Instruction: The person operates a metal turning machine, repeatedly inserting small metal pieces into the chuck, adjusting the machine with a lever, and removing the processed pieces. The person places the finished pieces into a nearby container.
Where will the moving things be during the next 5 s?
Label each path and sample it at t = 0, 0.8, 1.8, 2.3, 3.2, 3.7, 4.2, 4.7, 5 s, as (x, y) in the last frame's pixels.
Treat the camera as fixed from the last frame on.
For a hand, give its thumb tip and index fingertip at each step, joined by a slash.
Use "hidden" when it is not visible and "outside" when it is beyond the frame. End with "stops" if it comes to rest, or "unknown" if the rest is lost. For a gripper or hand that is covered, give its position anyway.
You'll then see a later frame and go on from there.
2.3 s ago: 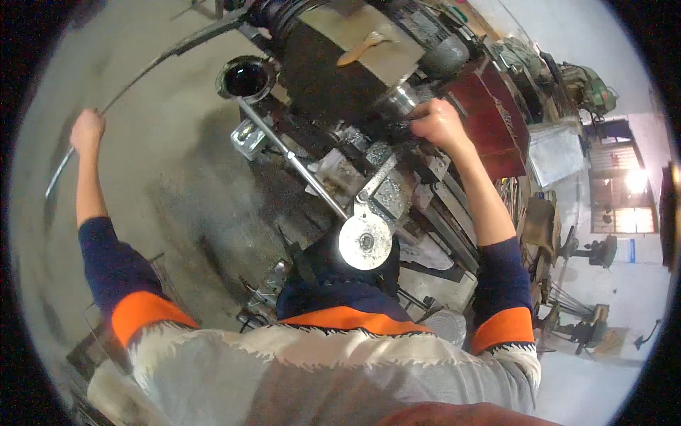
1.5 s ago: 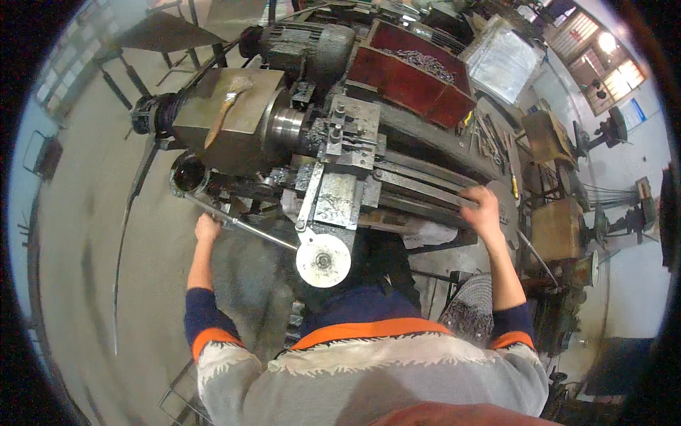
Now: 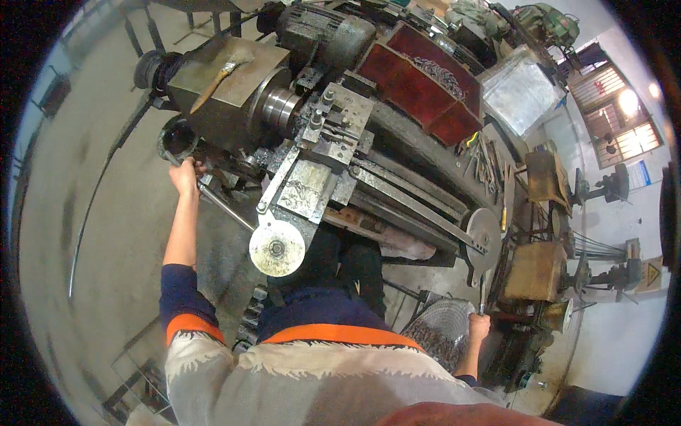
long steel clamping lever: (100, 179) (100, 179) (100, 179) (100, 179) (100, 179) (100, 161) (119, 205) (103, 213) (103, 213)
steel lever on bright disc: (218, 202) (210, 196) (196, 242) (194, 250) stops
steel lever on gray disc: (482, 304) (492, 299) (479, 308) (505, 294) (507, 307) stops
small metal cylinder: hidden hidden hidden hidden hidden hidden (292, 111) (305, 131) (296, 150)
left hand: (192, 157)/(189, 158) (181, 154)/(183, 159) (149, 229)/(153, 227) (142, 244)/(144, 247) (194, 185)/(189, 182) (112, 162)/(107, 156) (130, 225)/(116, 230) (291, 123)/(309, 141) (295, 146)/(290, 157)
right hand: (475, 317)/(480, 319) (486, 304)/(492, 308) (472, 319)/(475, 323) (499, 294)/(503, 298) (474, 292)/(481, 283) (363, 127)/(354, 108) (299, 115)/(300, 109) (317, 172)/(302, 142) (316, 171)/(303, 160)

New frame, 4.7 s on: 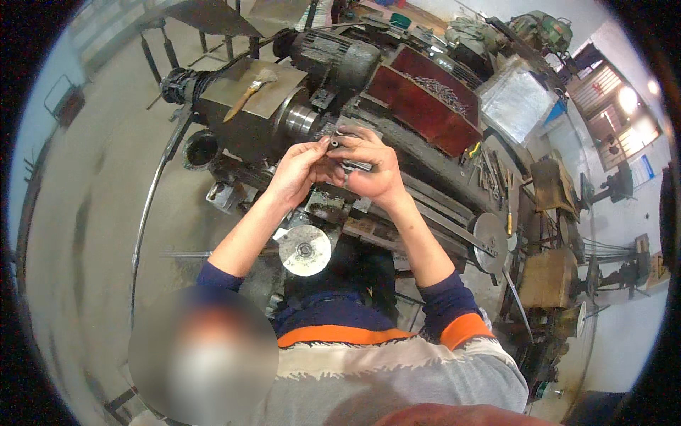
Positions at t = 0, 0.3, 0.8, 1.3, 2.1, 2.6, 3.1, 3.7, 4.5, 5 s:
long steel clamping lever: (147, 204) (147, 204) (147, 204) (140, 216) (130, 171) stops
steel lever on bright disc: (197, 255) (197, 255) (197, 255) (197, 255) (197, 255) (197, 255) (222, 251) (223, 247) (237, 219) (244, 207)
steel lever on gray disc: (518, 305) (518, 305) (518, 305) (518, 305) (518, 305) (518, 305) (511, 301) (491, 312) (505, 302) (493, 308)
small metal cylinder: (334, 144) (325, 162) (321, 129) (323, 132) hidden hidden hidden hidden hidden hidden
left hand: (323, 137)/(337, 153) (324, 157)/(319, 168) (151, 176)/(143, 169) (140, 233)/(134, 228) (194, 180)/(189, 174) (201, 194)/(199, 188) (170, 232)/(170, 234) (164, 219)/(164, 217) (191, 182)/(193, 185) (207, 162)/(206, 163)
right hand: (344, 178)/(331, 153) (342, 180)/(331, 170) (326, 134)/(329, 131) (328, 134)/(328, 130) (342, 132)/(338, 122) (490, 233)/(492, 224) (505, 302)/(509, 302) (485, 318)/(489, 319) (501, 305)/(506, 310) (486, 316)/(490, 320)

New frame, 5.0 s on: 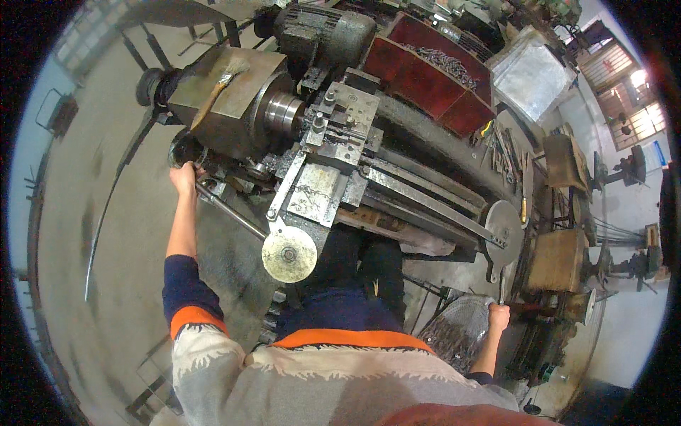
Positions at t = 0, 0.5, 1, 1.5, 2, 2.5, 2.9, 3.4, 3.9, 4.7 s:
long steel clamping lever: (111, 190) (111, 190) (111, 190) (111, 190) (109, 187) (136, 203) stops
steel lever on gray disc: (501, 300) (528, 284) (534, 295) stops
small metal cylinder: hidden hidden hidden hidden (294, 117) (291, 113) (445, 59) hidden hidden hidden
small metal cylinder: hidden hidden hidden hidden hidden hidden hidden hidden (451, 329) (461, 256)
left hand: (190, 161)/(190, 162) (193, 165)/(195, 166) (204, 187)/(194, 185) (211, 192)/(207, 185) (112, 190)/(106, 182) (144, 237)/(130, 234) (184, 193)/(175, 175) (242, 191)/(248, 178) (235, 180)/(236, 166) (332, 199)/(332, 182)
right hand: (495, 306)/(499, 309) (521, 279)/(527, 281) (486, 294)/(503, 288) (504, 265)/(510, 256) (310, 138)/(306, 122) (306, 116)/(313, 106) (438, 92)/(443, 65) (471, 327)/(475, 325) (450, 331)/(451, 332) (453, 291)/(455, 265)

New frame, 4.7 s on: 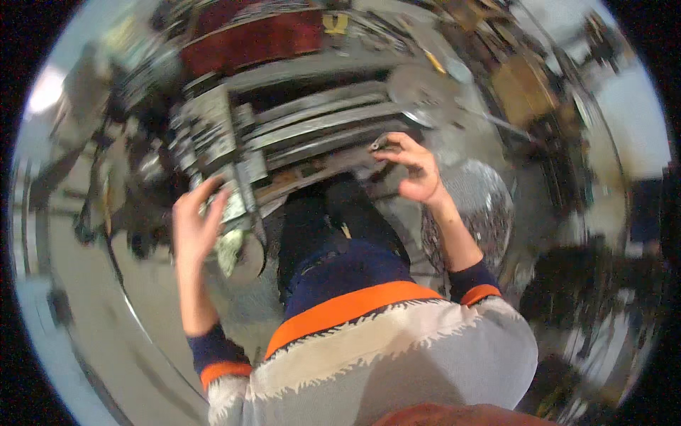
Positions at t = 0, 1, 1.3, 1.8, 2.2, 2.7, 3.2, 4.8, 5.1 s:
long steel clamping lever: (128, 300) (128, 300) (128, 300) (146, 331) (144, 330) (132, 331) (130, 332) (118, 322) (118, 322)
small metal cylinder: (378, 145) (170, 164) (176, 156) (176, 156) (183, 151) (175, 158) (181, 151) hidden hidden
left hand: (224, 195)/(218, 183) (147, 226)/(146, 221) (130, 339)/(123, 333) (167, 343)/(159, 346) (166, 343)/(161, 347) (152, 358)/(147, 356) (146, 358)/(144, 356) (176, 269)/(173, 268) (165, 275)/(162, 274)
right hand: (401, 181)/(379, 157) (195, 168)/(179, 168) (189, 160)/(182, 154) (190, 161)/(183, 156) (198, 150)/(188, 149) (183, 158)/(179, 154) (185, 152)/(179, 147) (430, 114)/(425, 103) (483, 124)/(488, 112)

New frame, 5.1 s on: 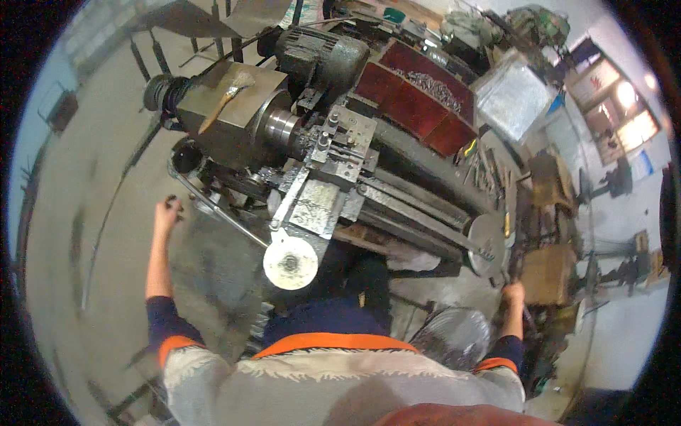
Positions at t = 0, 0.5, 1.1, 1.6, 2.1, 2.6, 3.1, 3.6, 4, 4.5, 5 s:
long steel clamping lever: (113, 197) (113, 197) (113, 197) (113, 197) (113, 197) (113, 197) (113, 197) (113, 197) (113, 197) (113, 197) (129, 214)
steel lever on bright disc: (219, 212) (229, 221) (231, 223) (227, 220) (207, 250) (207, 264) (204, 270) (210, 275) stops
steel lever on gray disc: (513, 293) (499, 305) (490, 308) (488, 307) (500, 307) (489, 311) (499, 303) (515, 305) stops
left hand: (179, 200)/(176, 196) (193, 174)/(195, 176) (194, 174)/(193, 175) (191, 177)/(192, 183) (155, 231)/(153, 230) (154, 252)/(153, 250) (149, 263)/(147, 262) (172, 223)/(166, 218) (211, 198)/(203, 202) (192, 204)/(189, 194) (132, 241)/(122, 251)
right hand: (502, 288)/(512, 281) (495, 307)/(499, 307) (485, 317)/(489, 321) (482, 317)/(488, 320) (496, 309)/(501, 312) (484, 322)/(488, 326) (498, 307)/(502, 311) (490, 300)/(506, 294) (471, 316)/(476, 311) (460, 200)/(463, 182) (300, 138)/(303, 131)

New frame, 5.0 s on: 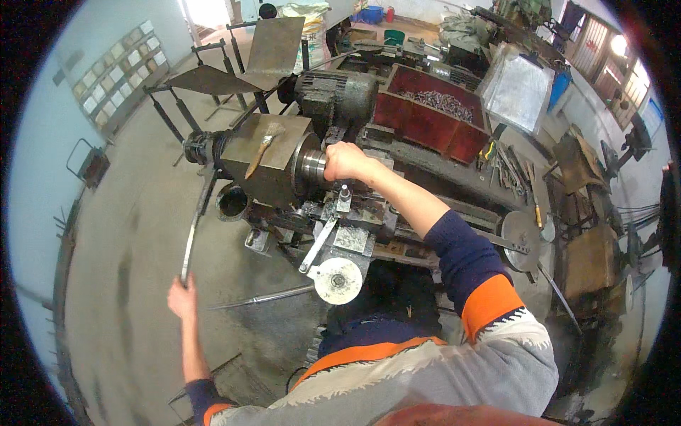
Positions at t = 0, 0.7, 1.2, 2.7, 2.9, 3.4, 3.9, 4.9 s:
long steel clamping lever: (189, 250) (188, 244) (188, 244) (159, 249) (151, 238) (161, 254) (169, 235) (169, 235)
small metal cylinder: (326, 168) (322, 174) (320, 192) (346, 160) (345, 164) hidden hidden hidden
left hand: (191, 275)/(181, 284) (312, 171)/(327, 176) (315, 188)/(317, 197) (154, 273)/(153, 270) (141, 255)/(141, 254) (159, 277)/(155, 269) (259, 238)/(253, 234) (212, 293)/(213, 292)
right hand: (334, 173)/(336, 167) (341, 205)/(323, 186) (332, 214)/(325, 205) (350, 164)/(348, 159) (346, 163)/(346, 159) (346, 168)/(344, 161) (491, 235)/(489, 222) (551, 295)/(555, 292)

